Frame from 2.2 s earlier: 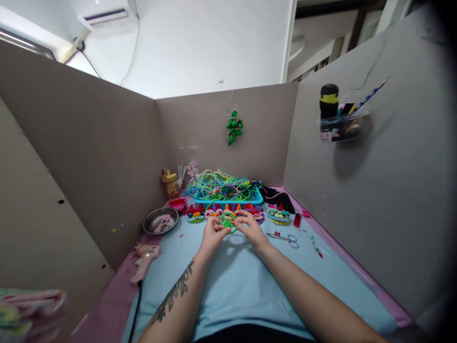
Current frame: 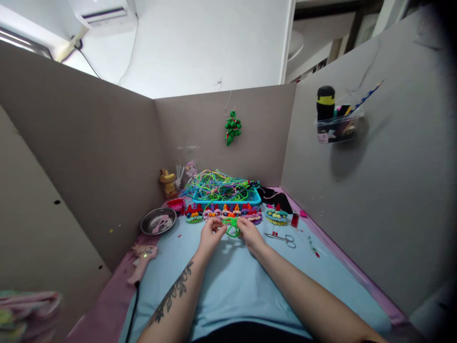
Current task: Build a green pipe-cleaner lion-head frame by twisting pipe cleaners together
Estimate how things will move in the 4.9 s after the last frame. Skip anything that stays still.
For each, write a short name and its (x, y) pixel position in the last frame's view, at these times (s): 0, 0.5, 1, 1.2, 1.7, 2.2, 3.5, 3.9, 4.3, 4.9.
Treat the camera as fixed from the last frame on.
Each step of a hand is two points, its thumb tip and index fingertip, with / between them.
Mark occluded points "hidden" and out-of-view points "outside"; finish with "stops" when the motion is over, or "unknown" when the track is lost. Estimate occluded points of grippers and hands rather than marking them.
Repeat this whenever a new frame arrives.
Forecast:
green pipe-cleaner lion-head frame: (231, 228) (231, 225) (232, 226) (231, 227) (224, 224) (220, 222) (218, 220) (225, 227) (229, 231) (229, 231)
long green pipe cleaner: hidden hidden hidden hidden hidden hidden (227, 181) (268, 236) (272, 246) (276, 248)
left hand: (226, 226)/(220, 224) (224, 223)/(217, 220) (228, 227)/(223, 219) (226, 224)/(219, 217) (219, 221)/(218, 217) (221, 225)/(214, 221) (217, 223)/(211, 220) (224, 226)/(219, 221) (232, 234)/(227, 224) (226, 227)/(226, 221)

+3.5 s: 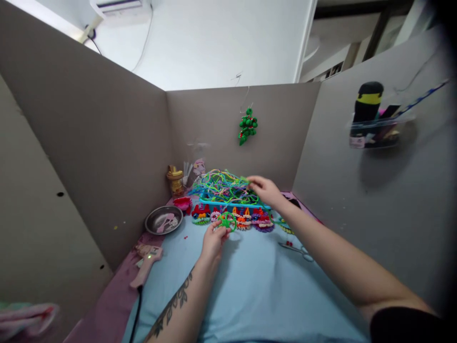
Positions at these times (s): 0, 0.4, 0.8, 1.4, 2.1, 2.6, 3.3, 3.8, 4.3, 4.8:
green pipe-cleaner lion-head frame: (228, 223) (236, 232) (239, 235) (241, 236) (244, 235) (243, 232) (242, 229) stops
long green pipe cleaner: (241, 182) (285, 246) (289, 257) (295, 261) (299, 265) (298, 265) stops
left hand: (228, 226)/(221, 222) (236, 230)/(229, 223) (244, 240)/(237, 227) (238, 231)/(237, 225) (242, 232)/(241, 224) (242, 232)/(239, 223) (242, 233)/(235, 221) stops
right hand: (249, 185)/(245, 182) (248, 236)/(242, 235) (246, 243)/(241, 245) (252, 233)/(249, 235) (254, 233)/(250, 234) (251, 236)/(249, 235) stops

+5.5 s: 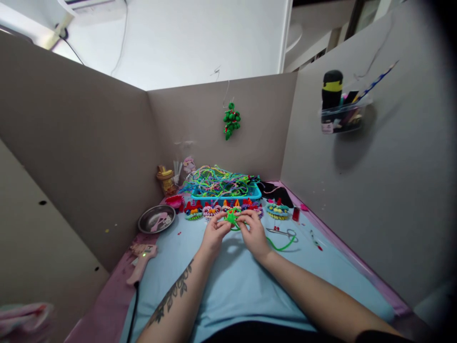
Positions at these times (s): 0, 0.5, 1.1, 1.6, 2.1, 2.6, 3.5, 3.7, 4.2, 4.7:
long green pipe cleaner: (277, 249) (276, 248) (277, 249) (277, 250) (277, 250) (276, 251) (289, 257) (287, 255) (280, 251) (282, 251)

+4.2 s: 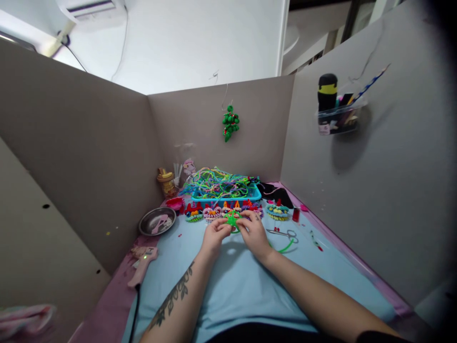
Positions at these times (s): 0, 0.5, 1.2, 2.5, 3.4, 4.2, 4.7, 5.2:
long green pipe cleaner: (281, 252) (282, 252) (273, 243) (278, 248) (285, 254) (289, 259) (291, 258) (295, 259)

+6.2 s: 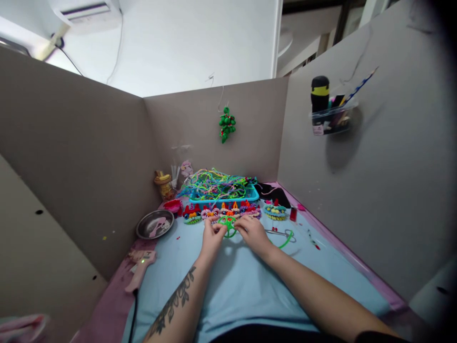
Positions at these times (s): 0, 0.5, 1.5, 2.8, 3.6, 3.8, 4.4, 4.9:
green pipe-cleaner lion-head frame: (228, 228) (230, 225) (229, 224) (228, 226) (208, 217) (210, 218) (227, 226) (229, 227)
long green pipe cleaner: (281, 246) (282, 247) (289, 254) (275, 247) (240, 220) (239, 214) (243, 224) (249, 230)
left hand: (227, 225)/(218, 220) (226, 225)/(220, 221) (226, 222)/(222, 218) (229, 225)/(221, 222) (204, 215)/(197, 219) (207, 216)/(200, 219) (223, 222)/(217, 224) (225, 224)/(220, 225)
right hand: (235, 227)/(233, 228) (238, 223)/(236, 226) (235, 228)/(233, 229) (234, 227)/(233, 229) (244, 221)/(241, 218) (247, 216)/(243, 216) (247, 217)/(242, 213) (246, 219)/(240, 213)

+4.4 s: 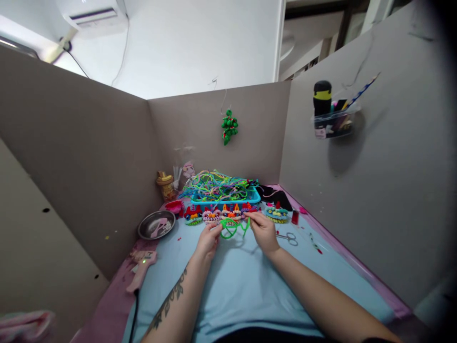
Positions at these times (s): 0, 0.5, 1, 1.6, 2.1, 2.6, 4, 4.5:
long green pipe cleaner: (245, 226) (250, 233) (252, 232) (256, 232) (255, 230) (248, 233) (242, 239) (249, 246)
left hand: (224, 224)/(219, 226) (226, 226)/(221, 227) (226, 226)/(221, 226) (228, 227)/(223, 227) (227, 226)/(223, 225) (223, 224)/(219, 224) (220, 223)/(216, 223) (227, 229)/(228, 222)
right hand: (249, 219)/(243, 215) (248, 221)/(242, 215) (240, 224)/(240, 223) (247, 217)/(247, 218) (242, 218)/(245, 221) (233, 231)/(234, 230) (236, 233)/(243, 238) (240, 224)/(238, 224)

